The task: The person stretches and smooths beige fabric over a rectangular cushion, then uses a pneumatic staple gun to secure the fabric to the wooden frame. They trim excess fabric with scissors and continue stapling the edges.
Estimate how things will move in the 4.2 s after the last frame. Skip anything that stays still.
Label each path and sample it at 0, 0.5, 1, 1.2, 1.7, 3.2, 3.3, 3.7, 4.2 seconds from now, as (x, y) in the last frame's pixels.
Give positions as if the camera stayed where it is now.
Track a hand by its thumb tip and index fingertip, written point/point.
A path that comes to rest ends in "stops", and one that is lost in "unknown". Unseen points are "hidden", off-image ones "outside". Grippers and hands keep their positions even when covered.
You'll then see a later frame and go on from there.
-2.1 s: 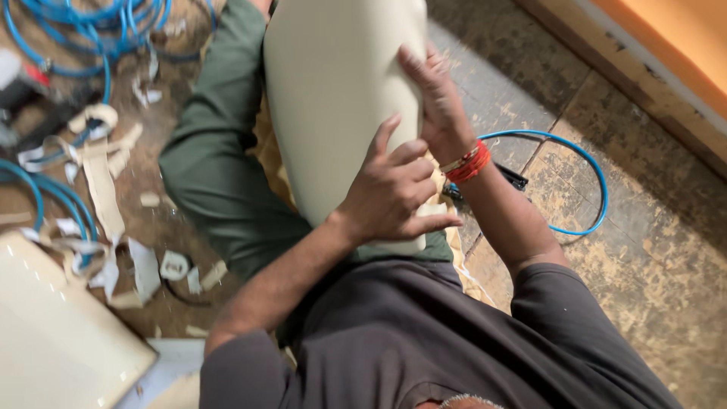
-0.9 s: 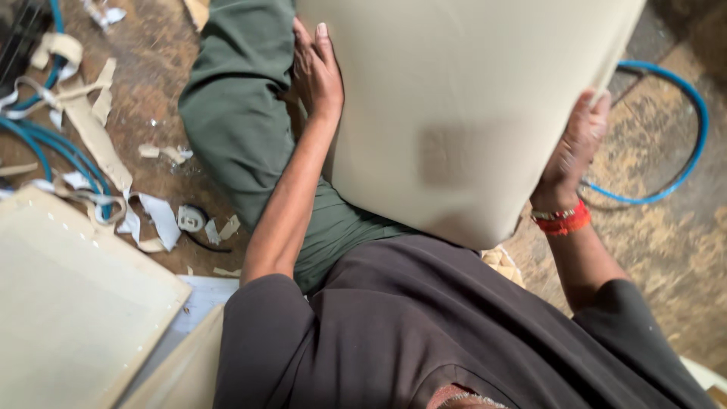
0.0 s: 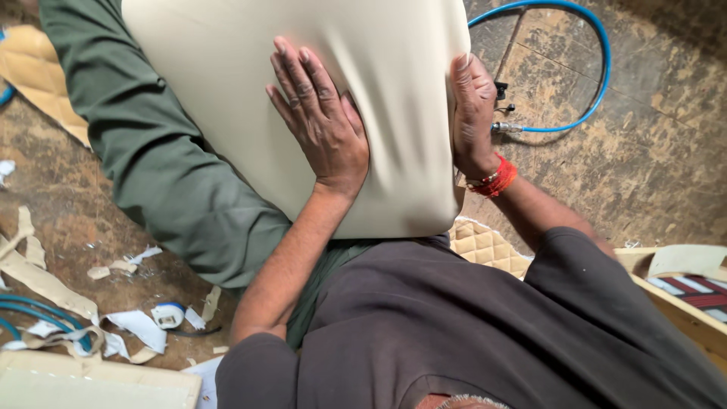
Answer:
beige fabric-covered cushion: (312, 85) (312, 64) (294, 60) (292, 61) (294, 46) (269, 43) (274, 53) (258, 67) (143, 184)
left hand: (341, 94)/(303, 58) (349, 96)/(320, 51) (369, 100)/(342, 49) (382, 97)/(355, 46) (418, 101)/(385, 36) unknown
right hand: (463, 51)/(438, 60) (460, 69)/(430, 54) (439, 75)/(428, 82) (433, 52)/(413, 71) (434, 31)/(424, 70) (395, 67)/(392, 47) (378, 77)/(375, 59) (334, 31)/(326, 38) (73, 184)/(78, 202)

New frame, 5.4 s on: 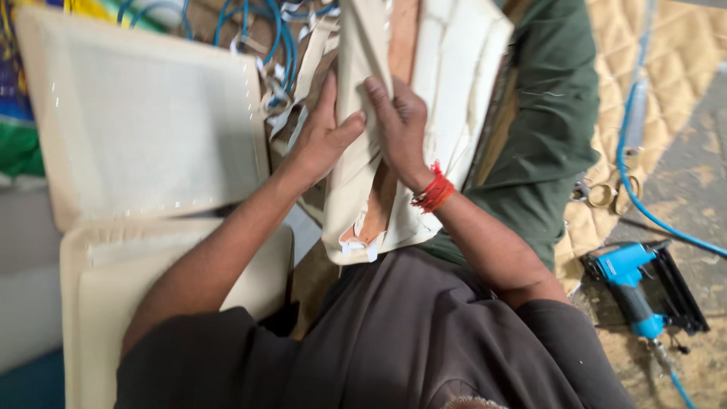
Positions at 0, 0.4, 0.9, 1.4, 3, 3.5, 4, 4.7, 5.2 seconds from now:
beige fabric-covered cushion: (403, 102) (402, 102) (399, 111) (383, 122) (384, 128) (384, 124) (385, 127) (386, 132) (395, 136)
blue pneumatic staple gun with hose: (640, 286) (640, 286) (640, 286) (638, 272) (427, 138) (618, 175) (557, 203) stops
left hand: (363, 117)/(340, 56) (350, 121)/(320, 58) (355, 132)/(351, 101) (352, 132)/(351, 98) (358, 143)/(358, 101) (363, 122)/(363, 89) unknown
right hand: (374, 82)/(365, 88) (360, 88)/(356, 81) (364, 94)/(364, 78) (596, 288)/(658, 265) (439, 164)/(422, 121) (597, 197)/(625, 162) (419, 213)/(418, 188) (358, 208)/(357, 202) (385, 203)/(382, 204)

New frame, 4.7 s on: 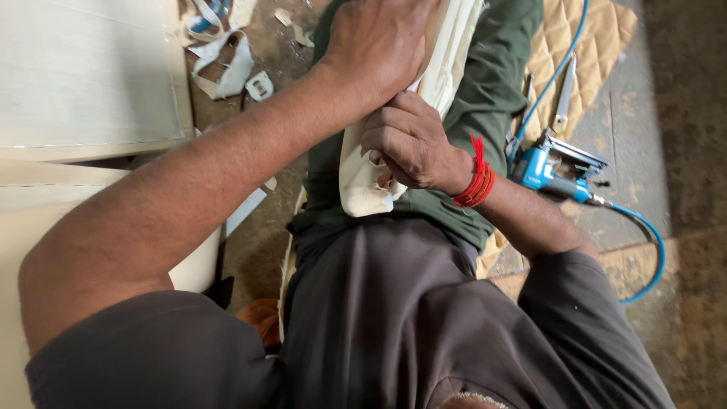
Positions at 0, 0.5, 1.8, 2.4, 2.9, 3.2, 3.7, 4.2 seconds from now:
beige fabric-covered cushion: (411, 62) (421, 70) (450, 144) (452, 157) (435, 138) (438, 137) (424, 132) (422, 133)
left hand: (414, 28)/outside (444, 37)/outside (386, 93)/(412, 106) (387, 116)/(399, 106) (388, 121)/(401, 101) (399, 144)/(398, 108) (385, 143)/(391, 120) (380, 152)/(390, 127)
right hand: (369, 152)/(371, 144) (397, 150)/(396, 150) (518, 215)/(500, 200) (492, 228)/(472, 210) (477, 199)/(462, 182) (484, 183)/(467, 168) (477, 163)/(459, 153) (476, 154)/(455, 148)

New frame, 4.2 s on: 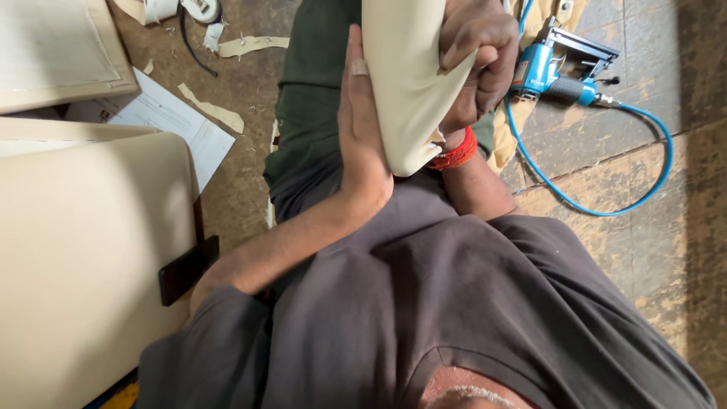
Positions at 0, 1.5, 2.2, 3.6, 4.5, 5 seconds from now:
beige fabric-covered cushion: (406, 40) outside outside outside outside outside
blue pneumatic staple gun with hose: (557, 70) (557, 70) (557, 70) (557, 70) (550, 84) (617, 39)
left hand: (354, 75)/(362, 39) (429, 105)/(432, 6) outside outside (345, 1)/outside (362, 8)/outside
right hand: (484, 58)/(452, 55) (455, 27)/(430, 50) (422, 24)/(397, 25) (366, 25)/(372, 70) (518, 119)/(554, 67) (541, 87)/(552, 74)

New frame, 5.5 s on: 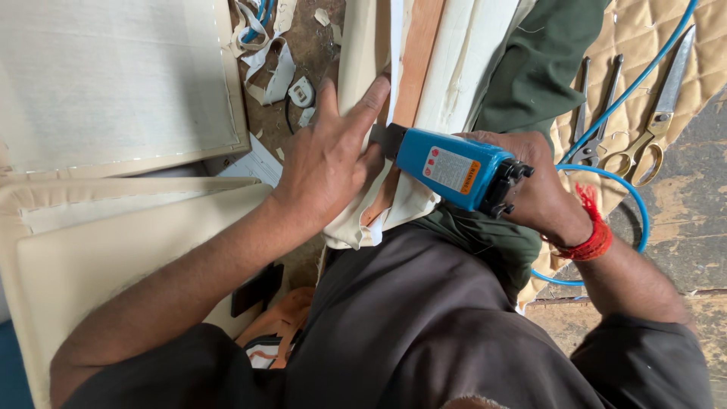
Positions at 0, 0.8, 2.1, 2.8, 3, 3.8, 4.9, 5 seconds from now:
beige fabric-covered cushion: (418, 91) (414, 101) (333, 94) (345, 78) (374, 90) (389, 69) (375, 94) (375, 95)
blue pneumatic staple gun with hose: (454, 167) (464, 151) (672, 214) stops
left hand: (370, 148)/(375, 80) (380, 172)/(389, 84) (352, 210)/(357, 130) (309, 147)/(315, 43) outside/(405, 17) outside outside outside
right hand: (453, 189)/(451, 145) (464, 168)/(459, 119) (356, 23)/outside outside outside outside outside outside

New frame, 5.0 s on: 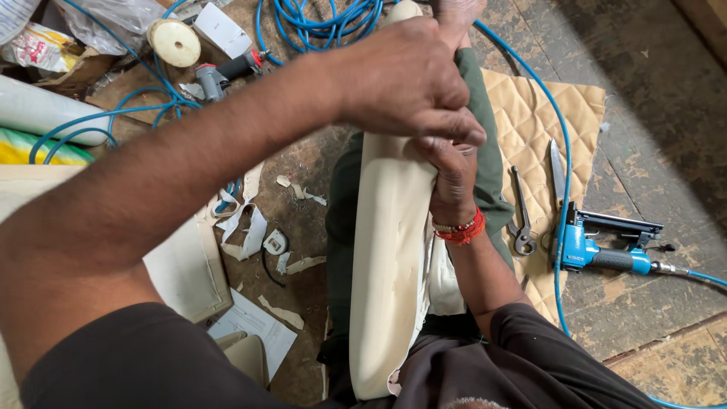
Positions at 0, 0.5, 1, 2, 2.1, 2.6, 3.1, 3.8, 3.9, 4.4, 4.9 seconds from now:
beige fabric-covered cushion: (400, 204) (407, 203) (421, 179) (427, 184) (433, 180) (436, 193) (407, 184) (414, 188) stops
blue pneumatic staple gun with hose: (602, 243) (602, 243) (602, 243) (602, 243) (602, 243) (602, 243) (615, 236) (625, 192) (569, 196) (469, 166) (475, 201)
left hand: (460, 132)/(421, 120) (461, 115)/(445, 101) (465, 90)/(447, 86) (422, 117)/(393, 44) (436, 120)/(407, 13) (414, 135)/(386, 34) (380, 129)/(351, 64) (390, 130)/(348, 43) (392, 131)/(351, 42) (392, 132)/(362, 57) (399, 128)/(379, 89)
right hand: (423, 136)/(438, 124) (446, 133)/(463, 135) (435, 126)/(443, 98) (448, 118)/(436, 117) (449, 112)/(435, 114) (452, 132)/(441, 121) (589, 262)/(622, 229) (581, 226)/(589, 206) (541, 231)/(541, 196) (472, 203)/(469, 165) (484, 227)/(484, 178)

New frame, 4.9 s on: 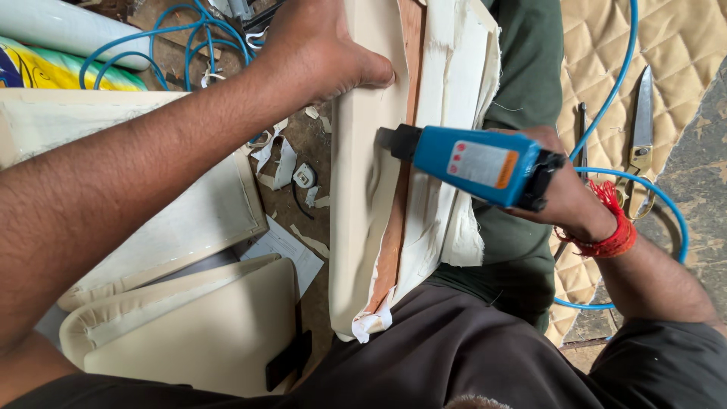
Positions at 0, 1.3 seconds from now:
beige fabric-covered cushion: (407, 148) (394, 185)
blue pneumatic staple gun with hose: (475, 165) (659, 197)
left hand: (381, 78)/(358, 29) (374, 98)/outside
right hand: (484, 195)/(487, 138) (626, 205)/(674, 175)

